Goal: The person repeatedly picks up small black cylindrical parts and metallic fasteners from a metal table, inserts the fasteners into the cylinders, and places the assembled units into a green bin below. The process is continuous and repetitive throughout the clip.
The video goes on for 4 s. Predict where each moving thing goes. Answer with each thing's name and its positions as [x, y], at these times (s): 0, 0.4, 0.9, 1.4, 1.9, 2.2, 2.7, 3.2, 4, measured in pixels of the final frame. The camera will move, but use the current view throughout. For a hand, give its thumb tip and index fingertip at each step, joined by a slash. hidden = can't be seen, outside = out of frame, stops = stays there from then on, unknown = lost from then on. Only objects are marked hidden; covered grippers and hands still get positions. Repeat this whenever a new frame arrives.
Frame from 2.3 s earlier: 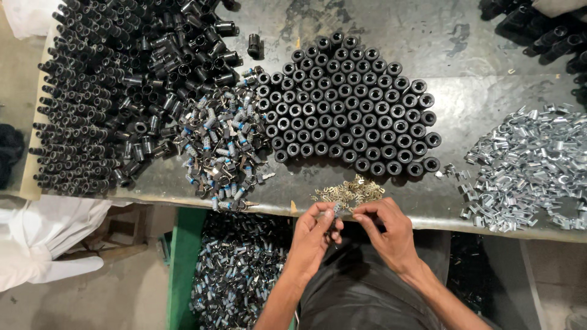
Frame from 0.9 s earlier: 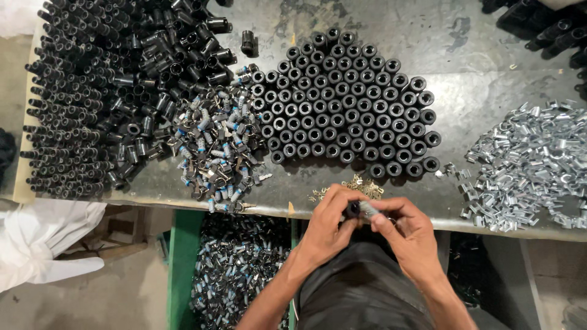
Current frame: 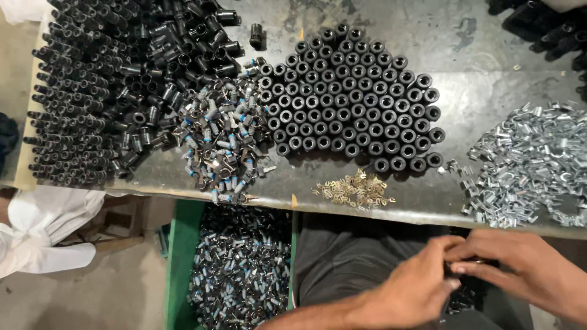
black cylindrical housing: [449, 269] [414, 230] hidden hidden hidden hidden hidden hidden hidden
black cylindrical housing: [352, 150] [352, 150] [352, 150] [352, 150] [352, 150] [352, 150] [352, 150] [352, 150] [360, 208]
grey lock core with key: [466, 263] [429, 227] hidden hidden hidden hidden hidden hidden hidden
grey lock core with key: hidden hidden hidden hidden [279, 195] [336, 213] [354, 209] [409, 204] [372, 213]
left hand: [460, 289]/[456, 247] [406, 242]/[412, 203] [330, 224]/[319, 203] [264, 186]/[259, 176] [278, 195]/[282, 189] [329, 207]/[337, 204] [349, 212]/[349, 206] [367, 173]/[357, 163] [358, 207]/[369, 194]
right hand: [462, 277]/[447, 259] [416, 227]/[409, 220] [435, 238]/[433, 251] [344, 225]/[342, 207] [347, 210]/[354, 205] [363, 209]/[364, 195] [364, 219]/[368, 210] [414, 207]/[404, 204] [375, 221]/[375, 210]

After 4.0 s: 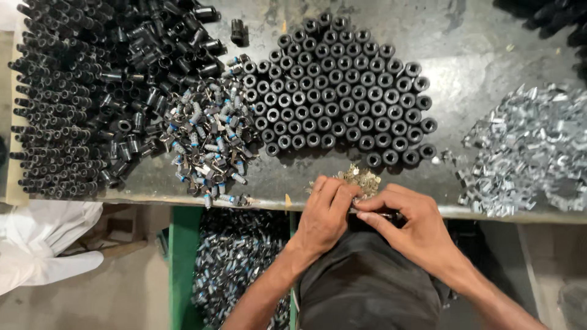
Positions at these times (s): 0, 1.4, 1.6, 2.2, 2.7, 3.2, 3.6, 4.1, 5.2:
black cylindrical housing: [271, 148] [271, 148] [271, 148] [271, 148] [287, 184] [332, 210] [367, 222] hidden hidden
grey lock core with key: hidden [248, 175] [270, 190] [332, 210] [349, 201] [350, 214] [380, 220] hidden hidden
left hand: [350, 204]/[360, 190] [254, 183]/[252, 175] [263, 188]/[270, 179] [323, 214]/[329, 211] [298, 181]/[289, 174] [329, 212]/[334, 196] [361, 234]/[367, 201] [248, 176]/[250, 168] [321, 217]/[320, 218]
right hand: [368, 217]/[368, 207] [316, 214]/[310, 207] [329, 205]/[321, 195] [336, 210]/[335, 201] [347, 203]/[337, 198] [337, 216]/[341, 204] [375, 235]/[372, 219] [320, 235]/[315, 216] [331, 214]/[319, 209]

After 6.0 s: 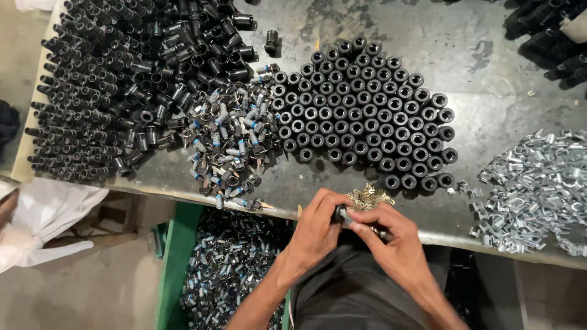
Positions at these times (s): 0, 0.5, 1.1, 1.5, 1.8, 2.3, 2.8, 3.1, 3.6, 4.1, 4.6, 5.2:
black cylindrical housing: [340, 214] [351, 219] hidden hidden hidden hidden hidden hidden hidden hidden hidden hidden
black cylindrical housing: [305, 155] [305, 155] [305, 155] [305, 155] [305, 155] [305, 155] [305, 155] [305, 155] [309, 161] [341, 216] [360, 230] [360, 232]
grey lock core with key: [360, 222] [375, 218] hidden hidden hidden hidden hidden hidden hidden hidden hidden hidden
grey lock core with key: hidden hidden hidden hidden [264, 182] [258, 194] [326, 217] [335, 214] [373, 209] [357, 215] [380, 228] [368, 228]
left hand: [334, 219]/[346, 199] [345, 213]/[351, 204] [376, 280]/[375, 237] [266, 190]/[257, 178] [262, 193]/[255, 182] [265, 195]/[258, 189] [319, 216]/[326, 211] [327, 217]/[332, 209] [317, 170]/[306, 162] [345, 227]/[350, 201] [348, 224]/[352, 215] [340, 232]/[353, 218]
right hand: [353, 223]/[350, 209] [357, 219]/[363, 210] [447, 262]/[440, 249] [341, 230]/[338, 210] [324, 229]/[322, 205] [334, 226]/[336, 220] [342, 212]/[341, 207] [346, 220]/[349, 214] [373, 211]/[361, 206] [365, 219]/[362, 208] [359, 230]/[367, 221] [368, 234]/[372, 225]

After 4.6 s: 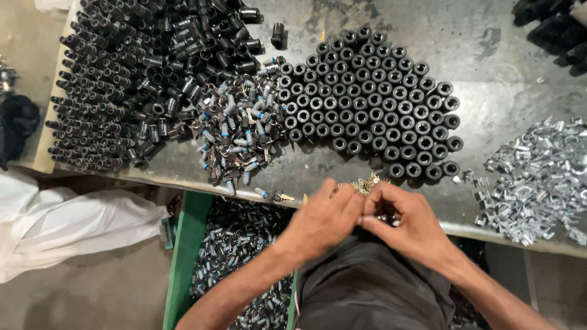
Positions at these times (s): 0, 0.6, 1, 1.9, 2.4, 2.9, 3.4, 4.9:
black cylindrical housing: [360, 216] [360, 218] [376, 226] hidden hidden hidden hidden hidden
black cylindrical housing: [339, 144] [339, 144] [339, 144] [339, 144] [339, 144] [339, 144] [340, 182] hidden
grey lock core with key: [382, 218] [370, 219] [391, 226] hidden hidden hidden hidden hidden
grey lock core with key: [271, 195] [271, 195] [271, 195] [299, 211] [325, 204] [352, 207] [360, 191] hidden
left hand: [351, 215]/[354, 205] [342, 222]/[355, 208] [358, 237]/[374, 199] [303, 204]/[308, 197] [326, 203]/[336, 202] [348, 198]/[349, 197] [345, 186]/[337, 173] [252, 143]/[237, 143]
right hand: [361, 220]/[369, 211] [370, 225]/[374, 215] [380, 228]/[377, 215] [333, 216]/[331, 209] [346, 205]/[347, 197] [367, 203]/[358, 196] [370, 201]/[357, 185] [380, 252]/[372, 230]

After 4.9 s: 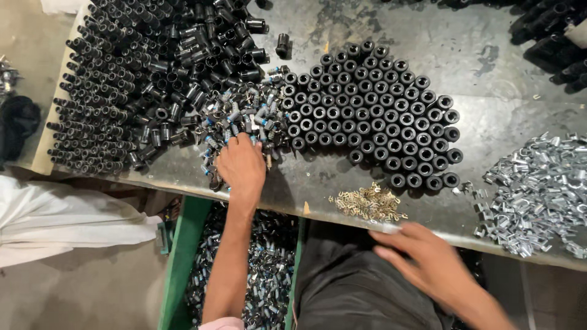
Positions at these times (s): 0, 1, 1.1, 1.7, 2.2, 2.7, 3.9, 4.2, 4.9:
black cylindrical housing: [356, 156] [356, 156] [356, 156] [357, 153] [361, 209] [428, 241] hidden hidden hidden
grey lock core with key: hidden [325, 205] [331, 203] [400, 193] [379, 214] [444, 242] hidden hidden hidden
grey lock core with key: hidden hidden hidden hidden hidden hidden [318, 202] [334, 204] [361, 213]
left hand: [260, 145]/[245, 144] [318, 203]/[325, 199] [324, 206]/[331, 201] [360, 171]/[355, 159] [358, 203]/[368, 189] [407, 267]/[413, 236] [314, 207]/[315, 197] [330, 212]/[331, 203] [347, 203]/[334, 186]
right hand: [386, 256]/[379, 234] [343, 203]/[340, 196] [345, 205]/[346, 199] [399, 195]/[389, 190] [372, 216]/[372, 202] [437, 258]/[442, 243] [340, 209]/[339, 202] [342, 210]/[348, 203] [368, 206]/[354, 202]

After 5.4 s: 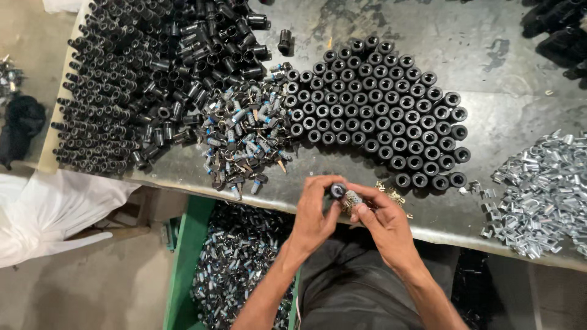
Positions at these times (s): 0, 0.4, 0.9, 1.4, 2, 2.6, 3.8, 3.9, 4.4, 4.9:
black cylindrical housing: [338, 191] [351, 207] [419, 234] hidden hidden hidden hidden hidden hidden hidden
black cylindrical housing: [343, 138] [343, 138] [343, 138] [343, 138] [343, 138] [343, 138] [353, 176] [354, 193] [366, 205] [431, 244]
grey lock core with key: [354, 200] [370, 211] [443, 237] hidden hidden hidden hidden hidden hidden hidden
grey lock core with key: [258, 182] [258, 182] [258, 182] [261, 182] [336, 218] [344, 213] [380, 198] [376, 198] [384, 208] [446, 248]
left hand: [334, 202]/[335, 184] [346, 205]/[355, 187] [394, 262]/[402, 219] [262, 185]/[254, 180] [328, 209]/[335, 204] [341, 217]/[343, 208] [356, 180]/[349, 167] [356, 198]/[356, 181] [362, 205]/[370, 192] [414, 261]/[426, 230]
right hand: [357, 206]/[349, 187] [360, 213]/[367, 205] [428, 249]/[424, 235] [332, 226]/[333, 204] [353, 219]/[355, 212] [355, 219]/[357, 211] [384, 206]/[371, 190] [380, 206]/[374, 188] [365, 210]/[376, 201] [429, 255]/[432, 250]

